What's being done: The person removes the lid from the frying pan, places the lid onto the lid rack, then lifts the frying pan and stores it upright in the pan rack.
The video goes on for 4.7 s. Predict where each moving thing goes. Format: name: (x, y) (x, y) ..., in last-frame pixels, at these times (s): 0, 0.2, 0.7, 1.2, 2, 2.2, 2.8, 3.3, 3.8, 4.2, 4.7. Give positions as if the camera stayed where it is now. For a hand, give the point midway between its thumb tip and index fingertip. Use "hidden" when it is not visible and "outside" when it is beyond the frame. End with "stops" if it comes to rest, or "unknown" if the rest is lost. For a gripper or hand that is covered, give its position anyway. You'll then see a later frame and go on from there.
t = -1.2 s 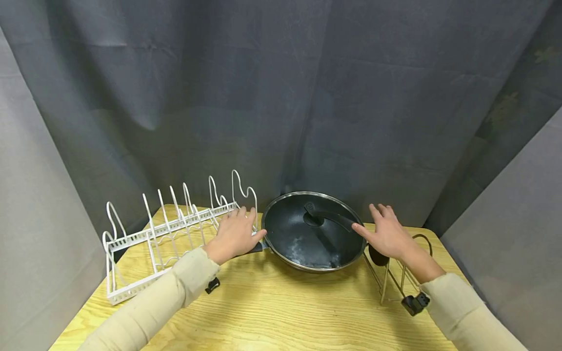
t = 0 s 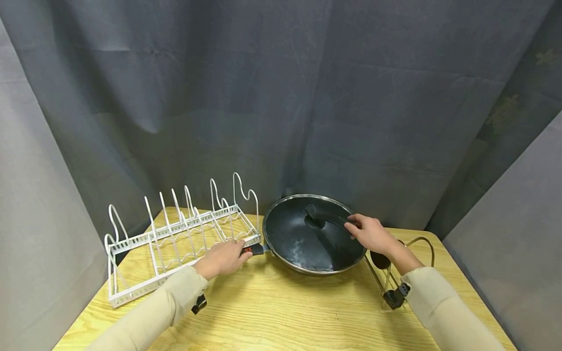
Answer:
glass lid with black handle: (314, 233) (314, 233) (315, 233) (316, 233) (316, 234) (315, 233) (314, 232) (314, 232) (313, 232) (314, 230) (318, 221)
right hand: (352, 221) (350, 222) (346, 221) (339, 219) (335, 219) (334, 220) (330, 221) (326, 220) (325, 219) (325, 218) (328, 213)

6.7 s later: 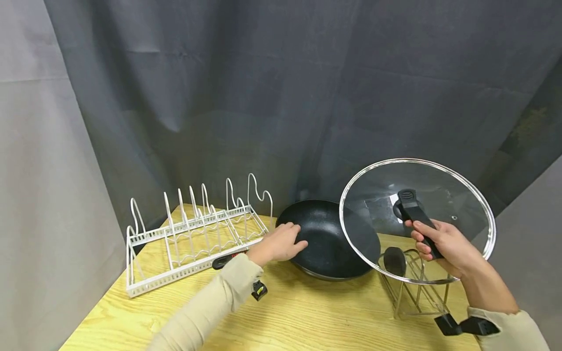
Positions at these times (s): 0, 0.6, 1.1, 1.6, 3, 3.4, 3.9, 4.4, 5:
glass lid with black handle: (416, 220) (447, 227) (470, 229) (484, 229) (496, 227) (497, 229) (491, 231) (486, 234) (479, 238)
left hand: (311, 234) (335, 238) (355, 247) (374, 253) (405, 257) stops
right hand: (414, 223) (438, 231) (453, 234) (462, 232) (462, 232) (460, 234) (456, 240) (452, 245) (445, 252)

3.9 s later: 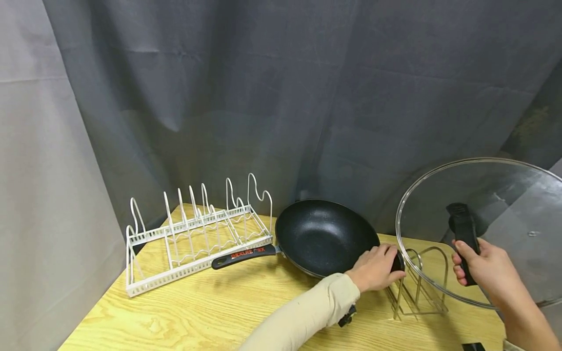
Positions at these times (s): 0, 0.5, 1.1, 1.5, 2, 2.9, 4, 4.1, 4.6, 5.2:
glass lid with black handle: (490, 232) (485, 234) (477, 238) (475, 242) (465, 248) (459, 254) (451, 257) (450, 257) (446, 256) (444, 257)
right hand: (455, 240) (451, 245) (444, 252) (443, 256) (440, 262) (435, 267) (431, 270) (430, 269) (427, 266) (425, 264)

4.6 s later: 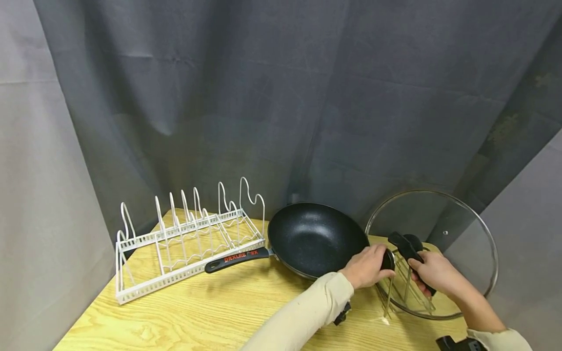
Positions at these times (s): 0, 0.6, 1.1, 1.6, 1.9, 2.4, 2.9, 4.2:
left hand: (395, 257) (394, 257) (395, 256) (395, 256) (394, 257) (395, 258) (394, 257) (374, 246)
right hand: (414, 264) (412, 261) (412, 261) (411, 257) (411, 257) (411, 258) (413, 256) (416, 245)

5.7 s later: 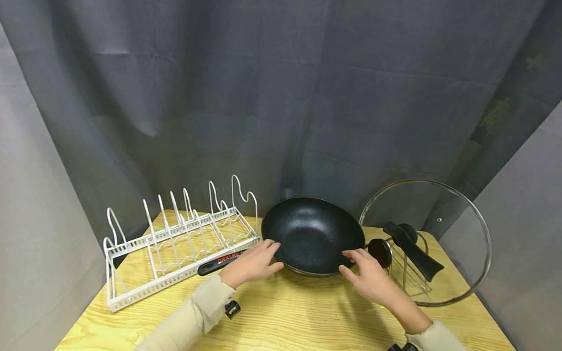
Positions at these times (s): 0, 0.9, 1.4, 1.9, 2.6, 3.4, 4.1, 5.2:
left hand: (290, 251) (257, 257) (252, 258) (253, 263) (257, 269) (268, 279) (281, 287) (297, 293)
right hand: (347, 257) (327, 268) (325, 271) (330, 270) (334, 269) (340, 266) (347, 262) (355, 256)

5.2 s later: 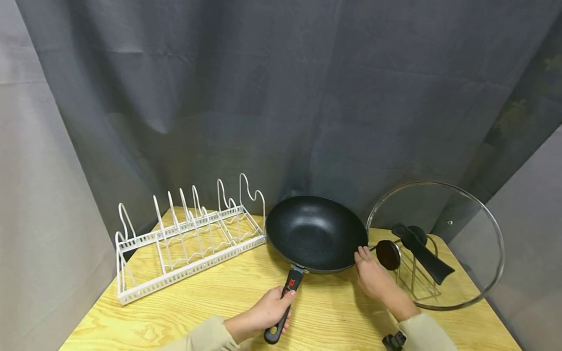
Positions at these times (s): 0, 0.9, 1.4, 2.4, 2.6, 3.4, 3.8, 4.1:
left hand: (303, 293) (308, 300) (308, 304) (311, 305) (309, 305) (323, 308) (329, 309) (333, 309)
right hand: (362, 257) (352, 260) (324, 279) (299, 274) (298, 273) (305, 274) (313, 275) (317, 275)

